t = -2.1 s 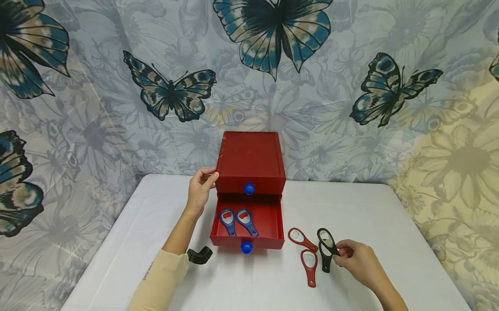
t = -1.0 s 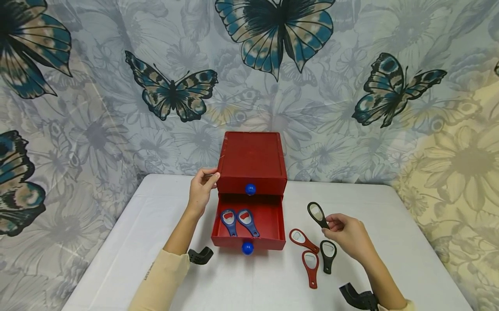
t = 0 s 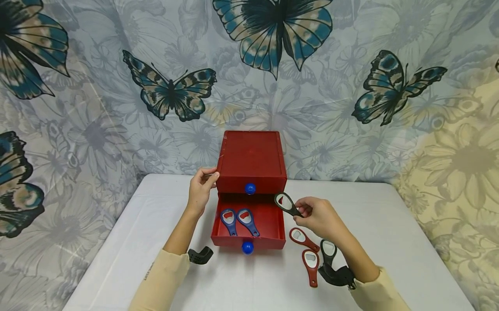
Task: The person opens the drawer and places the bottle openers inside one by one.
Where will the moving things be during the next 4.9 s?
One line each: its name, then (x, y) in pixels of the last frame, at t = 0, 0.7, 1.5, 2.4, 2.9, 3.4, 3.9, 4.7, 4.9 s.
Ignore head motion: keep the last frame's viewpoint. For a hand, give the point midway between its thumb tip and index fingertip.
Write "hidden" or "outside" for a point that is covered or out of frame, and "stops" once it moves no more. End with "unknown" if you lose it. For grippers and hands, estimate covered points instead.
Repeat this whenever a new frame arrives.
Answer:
black bottle opener: (288, 205) (264, 208) (259, 210) (265, 213) stops
red drawer with blue knob: (249, 228) (249, 228) (249, 228) (249, 228) (249, 228) (249, 228) (249, 228) (248, 215) (250, 210)
right hand: (303, 215) (279, 217) (270, 220) (264, 220) (255, 232) (252, 255) (254, 265) (252, 237) (254, 227)

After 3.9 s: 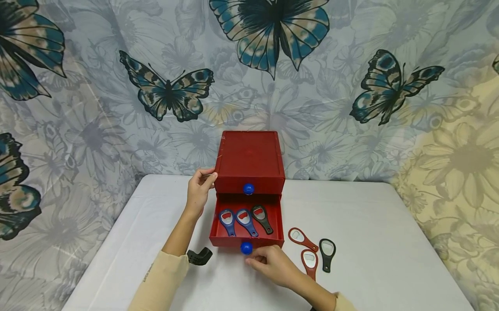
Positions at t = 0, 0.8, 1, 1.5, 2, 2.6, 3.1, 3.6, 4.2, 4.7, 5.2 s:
red drawer with blue knob: (247, 228) (246, 216) (248, 210) (248, 203) stops
red drawer with blue knob: hidden hidden hidden (247, 214) (247, 214) (247, 214) (248, 213) (247, 215) (246, 232) stops
right hand: (253, 265) (250, 238) (252, 227) (254, 215) (254, 212) (255, 214) (256, 223) (254, 227) (255, 259) (253, 270) (253, 269)

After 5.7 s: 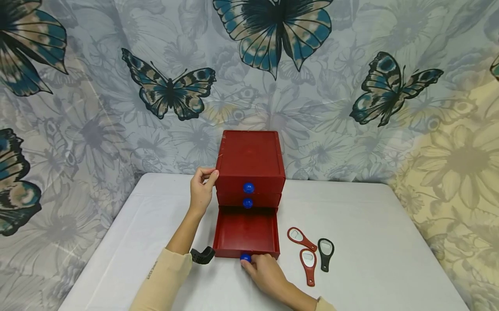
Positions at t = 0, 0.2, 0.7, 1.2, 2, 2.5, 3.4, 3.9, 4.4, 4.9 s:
black bottle opener: (325, 254) (325, 254) (325, 254) (325, 254) (327, 250) (327, 249) (324, 247) (320, 241) (313, 234) (300, 226)
right hand: (253, 269) (252, 270) (275, 276) (317, 252) (338, 266) (340, 262) (337, 257) (334, 251) (326, 245) (313, 236)

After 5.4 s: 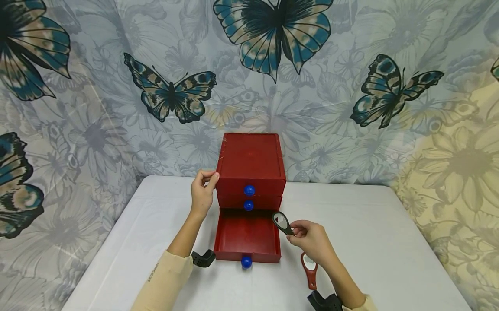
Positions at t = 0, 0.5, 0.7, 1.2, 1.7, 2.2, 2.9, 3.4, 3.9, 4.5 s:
black bottle opener: (283, 224) (266, 225) (255, 226) (239, 228) (234, 236) (231, 239) stops
right hand: (296, 234) (278, 235) (268, 235) (252, 235) (245, 245) (240, 243) (274, 228) (297, 231) (308, 238) (317, 246)

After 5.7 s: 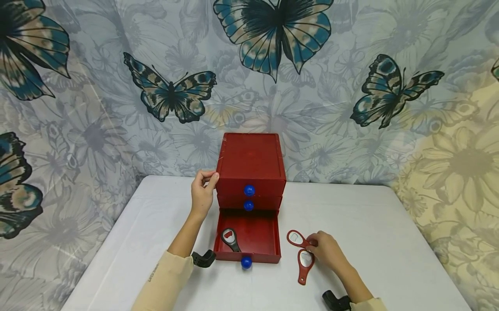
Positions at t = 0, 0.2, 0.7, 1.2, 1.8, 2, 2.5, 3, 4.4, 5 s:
red bottle opener: (300, 240) (301, 240) (303, 237) (305, 236) (305, 236) (307, 236) (308, 235) (308, 233) (281, 223) (264, 225)
right hand: (315, 247) (316, 246) (317, 245) (319, 244) (319, 246) (320, 246) (320, 245) (320, 244) (294, 232) (276, 233)

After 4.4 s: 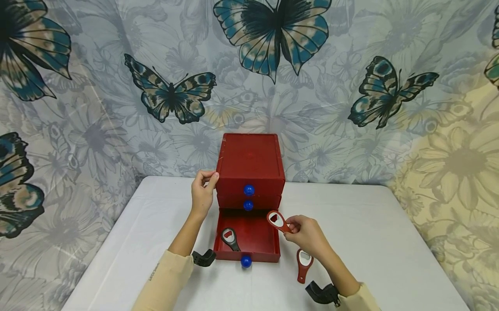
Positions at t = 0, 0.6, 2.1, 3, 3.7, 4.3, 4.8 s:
red bottle opener: (280, 222) (263, 224) (248, 233) (245, 238) stops
right hand: (293, 231) (276, 232) (259, 239) (275, 234) (304, 245) (310, 258) (310, 266)

